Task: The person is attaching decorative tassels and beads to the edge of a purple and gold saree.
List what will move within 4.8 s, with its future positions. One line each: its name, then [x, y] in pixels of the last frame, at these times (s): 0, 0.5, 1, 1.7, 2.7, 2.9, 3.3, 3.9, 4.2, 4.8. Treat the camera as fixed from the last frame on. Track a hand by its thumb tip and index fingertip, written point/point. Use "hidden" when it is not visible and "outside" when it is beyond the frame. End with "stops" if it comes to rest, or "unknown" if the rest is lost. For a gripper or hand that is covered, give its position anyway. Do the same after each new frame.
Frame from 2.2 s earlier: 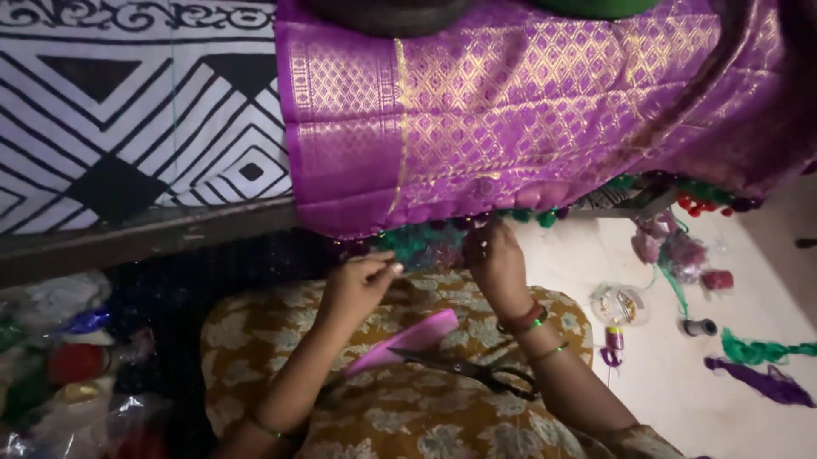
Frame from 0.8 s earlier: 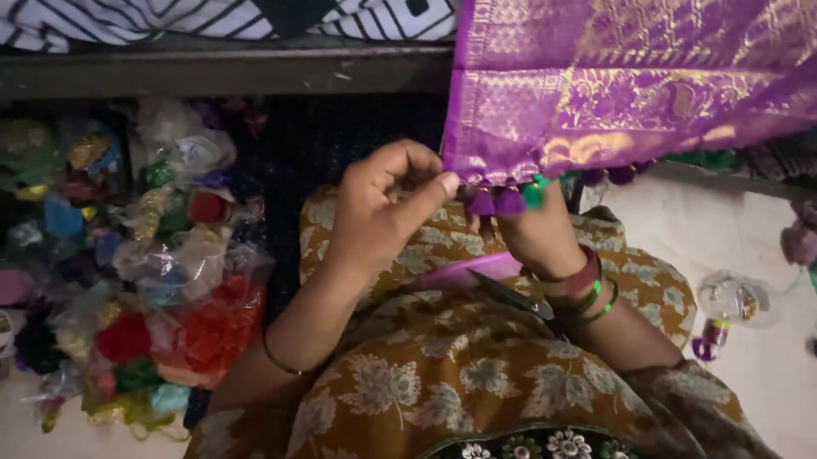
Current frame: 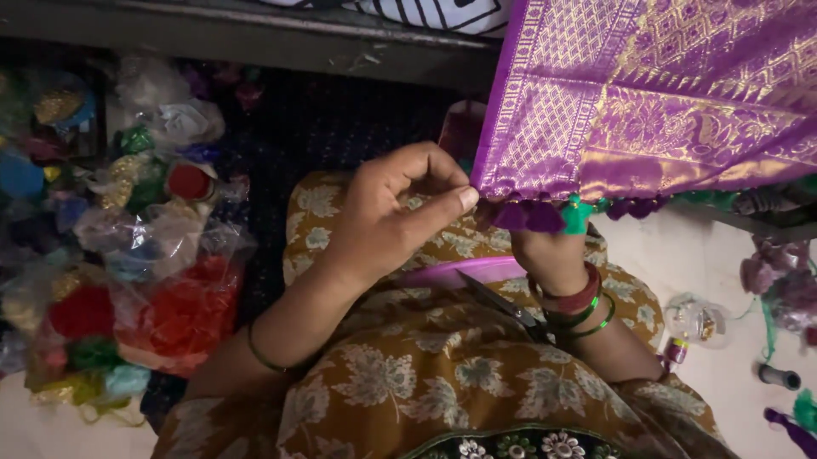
purple and gold saree: [645, 96] [657, 93] [717, 78] [698, 66] [734, 67] [727, 69] [668, 85] [670, 81] [669, 82] [683, 76]
small purple tassel: hidden hidden hidden hidden [505, 208] [491, 217] [504, 216] hidden hidden hidden
left hand: [470, 198]/[466, 197] [468, 190]/[467, 182] [466, 177]/[483, 186] [478, 178]/[491, 182] [488, 187]/[487, 197] [483, 182]/[492, 188] [502, 178]/[517, 173] [492, 191]/[491, 180] [468, 189]/[472, 176] [457, 186]/[470, 181]
right hand: [505, 199]/[502, 192] [502, 210]/[508, 189] [476, 233]/[461, 213] [481, 236]/[469, 218] [538, 201]/[537, 200] [497, 197]/[510, 187] [562, 154]/[574, 165] [571, 168]/[589, 164] [565, 226]/[579, 212] [498, 174]/[474, 157]

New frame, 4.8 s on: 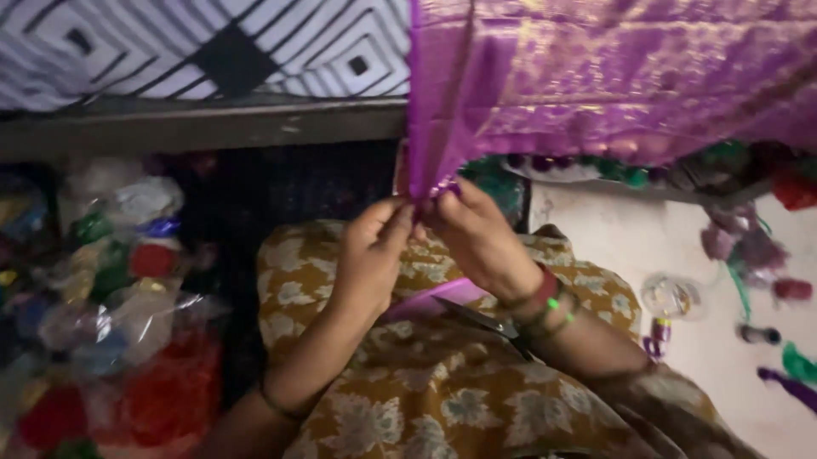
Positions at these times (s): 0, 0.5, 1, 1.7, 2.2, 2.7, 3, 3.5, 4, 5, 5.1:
purple and gold saree: [600, 77] [621, 68] [617, 66] [570, 93] [596, 82] [607, 80] [601, 76] [588, 74] [615, 71] [609, 75] [609, 75]
small purple tassel: hidden hidden [421, 230] [418, 221] hidden hidden hidden [421, 208] [418, 210] [417, 204] [419, 212]
left hand: [411, 211]/[423, 203] [425, 206]/[432, 205] [417, 203]/[417, 210] [410, 218]/[420, 210] [413, 204]/[407, 194] [412, 226]/[402, 219] [413, 213]/[416, 212] [405, 203]/[408, 195] [404, 205]/[401, 200] [396, 199]/[401, 196] [400, 199]/[405, 197]
right hand: [441, 198]/[417, 185] [423, 230]/[407, 231] [441, 262]/[432, 267] [426, 242]/[429, 207] [419, 214]/[408, 205] [421, 204]/[411, 200] [421, 217]/[404, 222] [756, 120]/[777, 108] [720, 134]/[719, 134] [739, 238]/[735, 236] [715, 232]/[716, 225]

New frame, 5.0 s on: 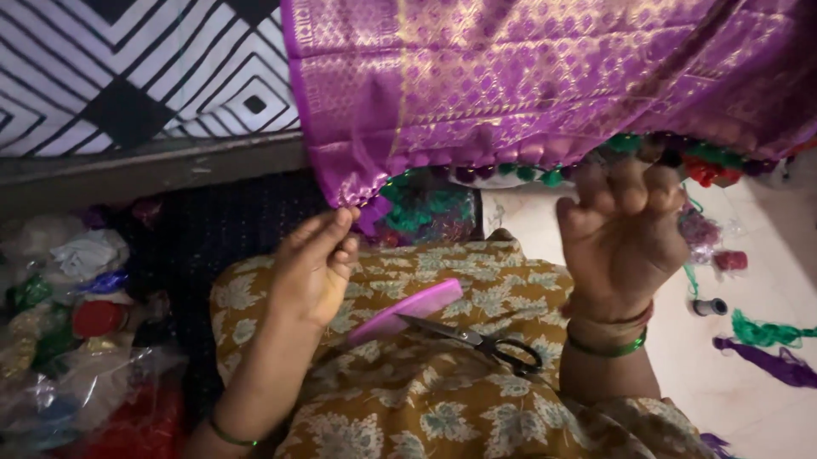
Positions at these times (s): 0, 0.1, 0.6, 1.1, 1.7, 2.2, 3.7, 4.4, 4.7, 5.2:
purple and gold saree: [523, 82] [523, 82] [531, 82] [485, 93] [483, 95] [541, 81] [467, 109] [509, 88] [522, 83] [526, 74]
left hand: [342, 220]/[348, 216] [346, 219]/[352, 217] [365, 232]/[372, 228] [360, 216]/[373, 214] [361, 212]/[373, 209] [354, 244]/[360, 244] [350, 231]/[350, 218] [324, 236]/[326, 230] [324, 236]/[323, 227] [306, 235]/[301, 238]
right hand: [644, 220]/[639, 219] [625, 216]/[624, 210] [382, 290]/[348, 264] [392, 283]/[392, 235] [389, 271]/[386, 248] [364, 226]/[351, 211] [390, 237]/[369, 232] [373, 243]/[347, 229] [381, 273]/[359, 256] [302, 200]/[303, 197]

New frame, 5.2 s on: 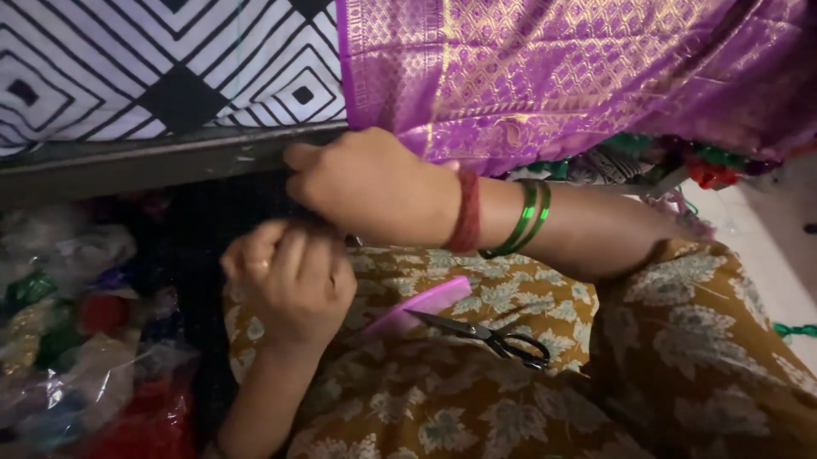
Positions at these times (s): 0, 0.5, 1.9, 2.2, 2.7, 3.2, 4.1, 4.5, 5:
purple and gold saree: [555, 77] [523, 98] [503, 101] [501, 104] [522, 86] [535, 84] [539, 85] [514, 93] [496, 97]
left hand: [332, 234]/[328, 237] [364, 240]/[358, 229] [371, 230]/[354, 224] [375, 238]/[369, 237] [373, 246]/[363, 244] [365, 249]/[362, 238] [365, 252]/[365, 245] [365, 259]/[363, 248] [347, 237]/[372, 205]
right hand: [328, 200]/[329, 197] [426, 225]/[396, 219] [384, 216]/[381, 218] [383, 218]/[379, 218] [374, 223]/[383, 217] [397, 239]/[383, 231] [383, 249]/[378, 234] [390, 213]/[380, 205] [391, 237]/[390, 231]

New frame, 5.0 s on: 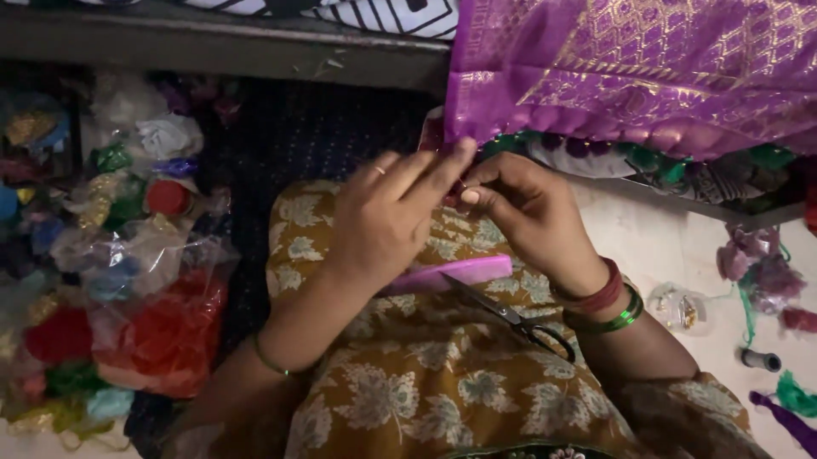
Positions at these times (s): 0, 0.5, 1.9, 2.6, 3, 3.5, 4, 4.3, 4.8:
purple and gold saree: [625, 70] [621, 79] [696, 61] [635, 67] [645, 65] [694, 47] [694, 47] [694, 47] [610, 54]
black-handled scissors: [513, 317] [513, 317] [513, 317] [513, 317] [513, 317] [513, 317] [504, 332] [537, 346] [553, 277]
small purple tassel: [453, 194] [440, 192] hidden [463, 189] [456, 188] [435, 174] [437, 140] [436, 136] [435, 127]
left hand: [429, 181]/[465, 153] [433, 161]/[423, 167] [431, 192]/[425, 189] [466, 179]/[453, 175] [434, 163]/[444, 164] [423, 204]/[423, 200] [418, 176]/[413, 174] [420, 167]/[412, 165] [409, 139]/[401, 142]
right hand: [470, 194]/[470, 187] [487, 188]/[459, 177] [457, 199]/[449, 172] [495, 179]/[499, 172] [494, 174]/[507, 170] [455, 243]/[449, 232] [539, 379]/[532, 348] [569, 391]/[570, 367] [569, 335]/[564, 321]

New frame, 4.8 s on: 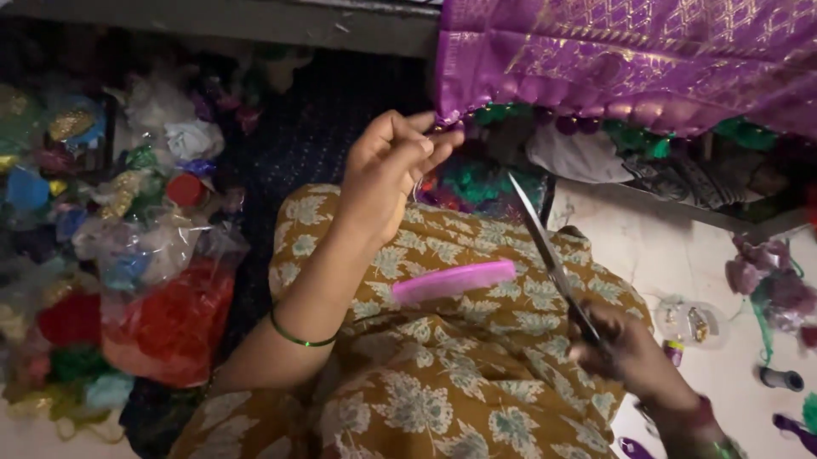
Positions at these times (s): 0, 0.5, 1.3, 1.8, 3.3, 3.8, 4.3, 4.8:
purple and gold saree: [619, 59] [595, 59] [589, 65] stops
black-handled scissors: [564, 287] [506, 232] [551, 194] [548, 183] [579, 301] stops
small purple tassel: [449, 130] [436, 136] [429, 137] [441, 148] hidden hidden hidden hidden
purple thread bundle with needle: [661, 377] [661, 377] [661, 377] [661, 377] [661, 377] [661, 377] [682, 346] [633, 248]
left hand: [425, 141]/[417, 144] [404, 149]/[397, 158] [407, 174]/[413, 176] [418, 182]/[421, 186] [480, 268]/[476, 266] [347, 119]/[349, 109] [447, 190]/[451, 181] [564, 283]/[555, 249]
right hand: [581, 346]/[575, 332] [531, 298]/[535, 285] [584, 252]/[618, 222] [592, 243]/[631, 205] [650, 307]/[650, 300] [752, 337]/[761, 341] [645, 350]/[663, 366] [583, 292]/[583, 281]

